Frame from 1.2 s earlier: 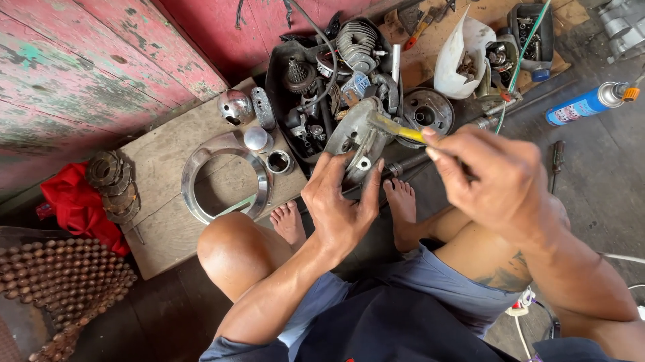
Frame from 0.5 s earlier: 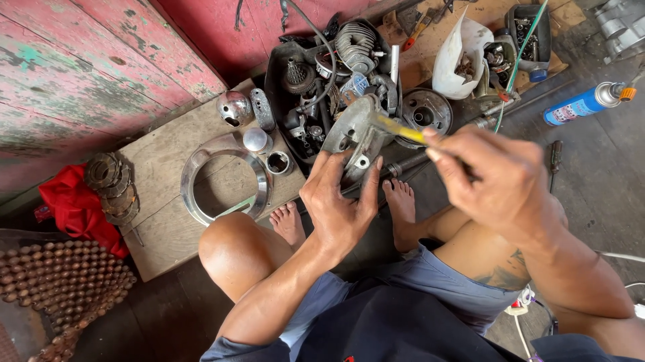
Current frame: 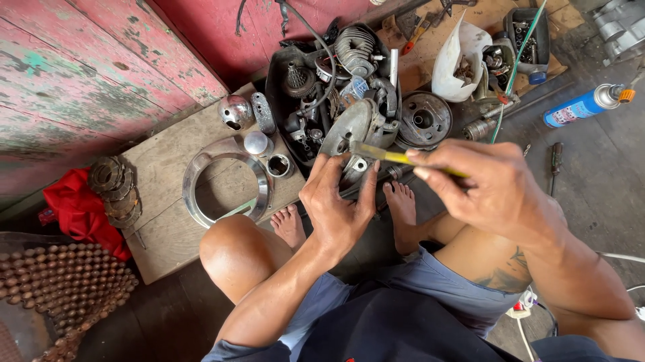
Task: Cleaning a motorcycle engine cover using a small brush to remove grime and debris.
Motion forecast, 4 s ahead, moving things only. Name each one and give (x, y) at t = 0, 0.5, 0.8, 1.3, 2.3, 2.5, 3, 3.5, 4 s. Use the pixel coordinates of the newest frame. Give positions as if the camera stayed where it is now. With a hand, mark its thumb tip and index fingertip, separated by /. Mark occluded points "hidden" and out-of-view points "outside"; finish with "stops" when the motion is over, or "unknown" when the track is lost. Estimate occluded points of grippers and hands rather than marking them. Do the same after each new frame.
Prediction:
small yellow-handled brush: (402, 159) (413, 138) (411, 139) (427, 141) (426, 142) (414, 145) (413, 150) (414, 151) (421, 144)
right hand: (419, 172)/(417, 165) (431, 152)/(432, 149) (427, 151)/(428, 150) (435, 154)/(434, 149) (439, 152)/(445, 154) (429, 157)/(430, 154) (430, 166)/(433, 166) (429, 164)/(434, 168) (434, 160)/(435, 157)

